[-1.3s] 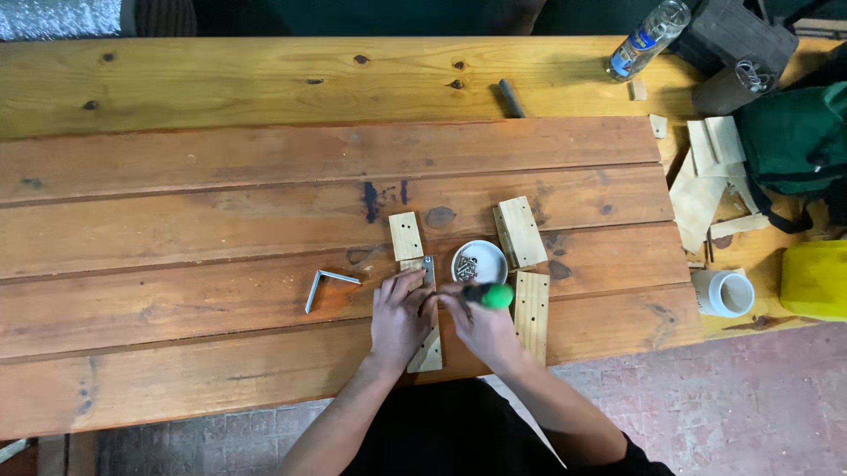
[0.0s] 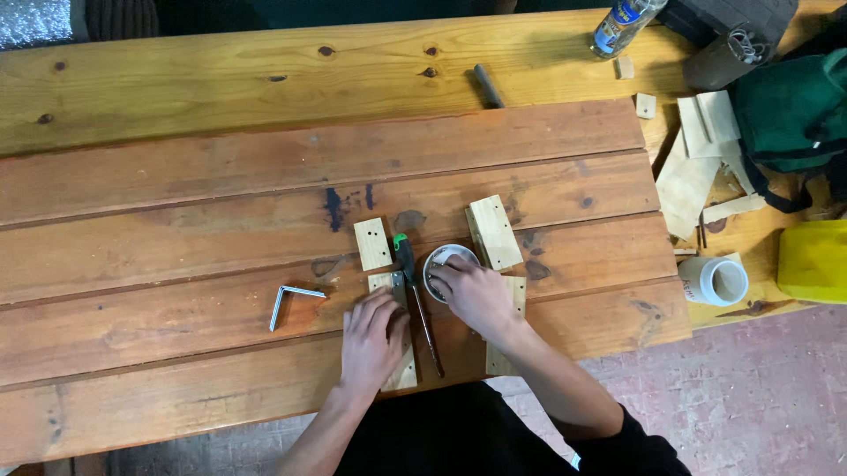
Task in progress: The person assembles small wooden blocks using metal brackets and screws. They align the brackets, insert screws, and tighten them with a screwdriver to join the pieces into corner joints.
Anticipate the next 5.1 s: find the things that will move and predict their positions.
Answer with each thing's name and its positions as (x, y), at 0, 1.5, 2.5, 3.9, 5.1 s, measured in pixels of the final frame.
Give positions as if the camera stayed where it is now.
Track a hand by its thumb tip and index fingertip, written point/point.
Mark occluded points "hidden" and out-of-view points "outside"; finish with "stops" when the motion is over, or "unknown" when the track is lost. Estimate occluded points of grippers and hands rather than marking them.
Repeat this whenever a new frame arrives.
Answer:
screwdriver with green and black handle: (416, 294) (416, 294) (416, 294) (466, 296) (442, 296)
left hand: (409, 312)/(401, 307) (390, 298)/(392, 291) stops
right hand: (431, 280)/(434, 278) (400, 293)/(405, 289) (433, 310)/(436, 312) (419, 296)/(418, 297) (404, 298)/(408, 295)

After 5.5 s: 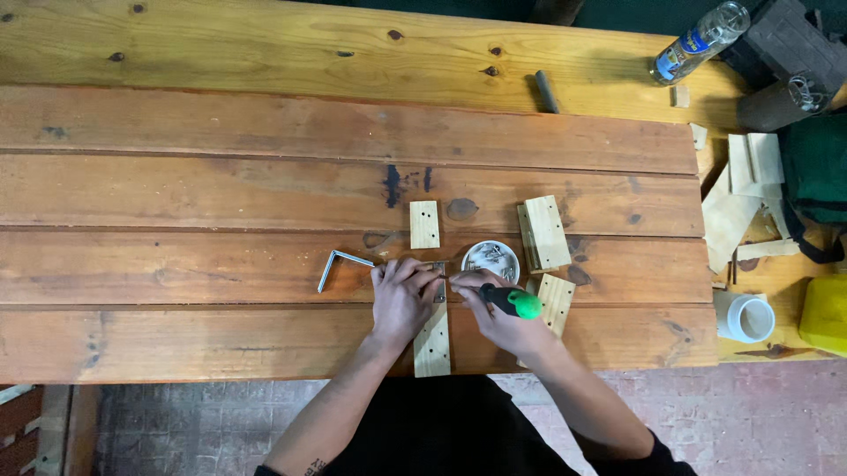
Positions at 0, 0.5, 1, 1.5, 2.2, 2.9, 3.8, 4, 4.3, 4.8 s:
screwdriver with green and black handle: (495, 295) (490, 291) (494, 291) (487, 291) (486, 268) (496, 269) (484, 282) (483, 285) (494, 269) (476, 278)
left hand: (441, 279)/(441, 274) (440, 281)/(440, 278) (442, 279)/(440, 274) (441, 281)/(441, 275) (438, 280)/(439, 278) (439, 281)/(441, 277) (439, 281)/(440, 272) (439, 280)/(440, 270) (440, 281)/(441, 274) (455, 322)/(413, 273)
right hand: (458, 284)/(455, 284) (454, 285)/(460, 283) (463, 283)/(456, 281) (453, 284)/(461, 281) (449, 274)/(453, 266) (450, 276)/(447, 270) (449, 275)/(449, 277) (448, 272)/(451, 275) (448, 268)/(448, 266) (463, 313)/(470, 311)

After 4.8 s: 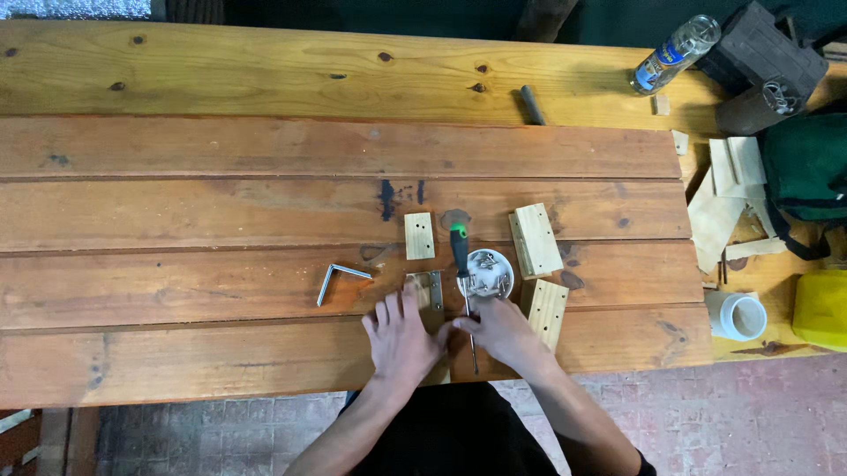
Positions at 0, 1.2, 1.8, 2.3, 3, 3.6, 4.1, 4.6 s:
screwdriver with green and black handle: (464, 284) (443, 300) stops
long drilled wooden block with metal bracket: (429, 324) (416, 284) (491, 268) (486, 263) (433, 258) stops
small drilled wooden block: (418, 235) (418, 235) (409, 240) (413, 275) (420, 292) stops
left hand: (450, 331)/(408, 284) (407, 329)/(458, 311) (415, 296)/(423, 256) (422, 298)/(414, 276) (414, 319)/(408, 313) (418, 315)/(410, 295) (417, 315)/(415, 298) (416, 309)/(416, 301)
right hand: (457, 321)/(465, 319) (438, 332)/(431, 314) (460, 302)/(478, 272) (454, 292)/(474, 267) (412, 268)/(417, 250) (416, 267)/(424, 248) (418, 266)/(426, 250) (424, 275)/(437, 239)

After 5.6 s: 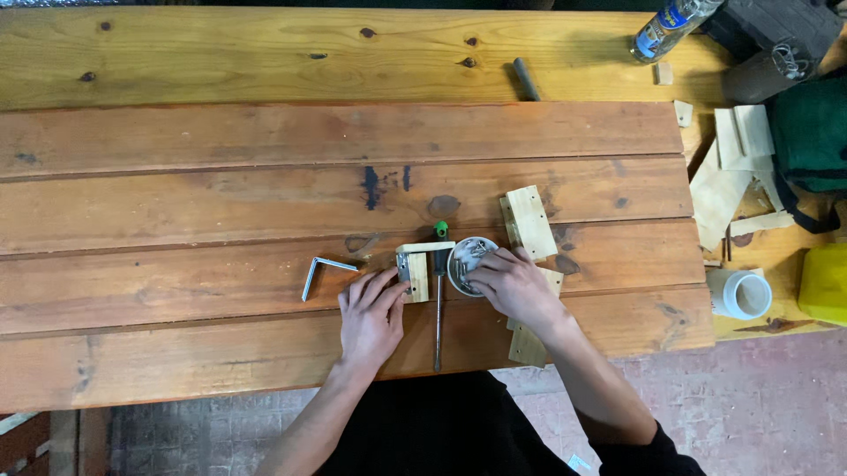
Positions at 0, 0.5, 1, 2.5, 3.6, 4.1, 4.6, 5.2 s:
screwdriver with green and black handle: (439, 287) (439, 287) (439, 287) (473, 298) (453, 290) stops
right hand: (469, 284)/(470, 282) (440, 292)/(439, 288) (410, 294)/(406, 293) (425, 296)/(437, 293) (422, 298)/(423, 289) (417, 298)/(420, 291) (416, 294)/(422, 285) (415, 297)/(412, 288)

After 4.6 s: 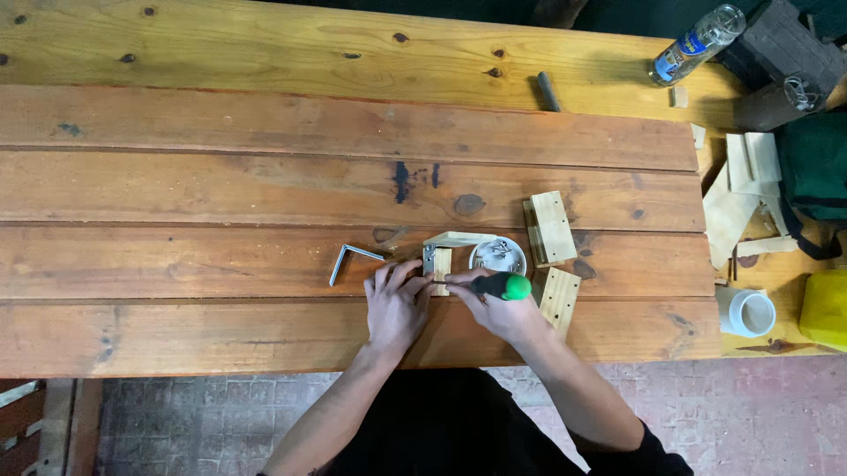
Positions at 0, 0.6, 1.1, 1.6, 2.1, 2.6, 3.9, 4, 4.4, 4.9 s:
screwdriver with green and black handle: (487, 284) (487, 289) (469, 290) (463, 285) (459, 289) (466, 282) (468, 265) stops
right hand: (447, 286)/(453, 278) (447, 289)/(445, 280) (442, 286)/(445, 288) (429, 284)/(433, 285) (438, 285)/(435, 286) (438, 282)/(440, 283) (458, 308)/(465, 308) (455, 307)/(462, 301) (458, 301)/(473, 300) (487, 271)/(483, 264)

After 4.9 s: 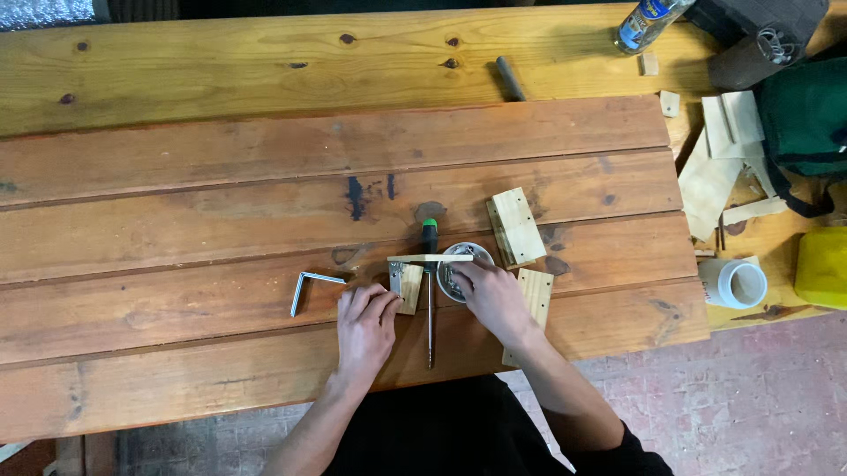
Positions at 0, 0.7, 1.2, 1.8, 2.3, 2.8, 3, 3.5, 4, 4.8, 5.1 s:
screwdriver with green and black handle: (430, 286) (430, 286) (430, 286) (430, 286) (430, 286) (430, 286) (430, 286) (418, 291) (462, 285) (415, 293) (406, 292)
long drilled wooden block with metal bracket: (430, 258) (430, 258) (413, 261) (420, 262) stops
left hand: (401, 298)/(396, 298) (416, 311)/(389, 288) (411, 314)/(387, 293) (417, 317)/(392, 307) (388, 309)/(392, 296) (396, 292)/(391, 276) stops
right hand: (454, 277)/(450, 270) (438, 271)/(438, 265) (445, 266)/(440, 262) (404, 287)/(404, 284) (394, 282)/(392, 286) (402, 283)/(393, 289) (403, 289)/(395, 291) (420, 304)/(422, 304) (437, 290)/(444, 293) (400, 284)/(403, 283) (394, 286)/(397, 285)

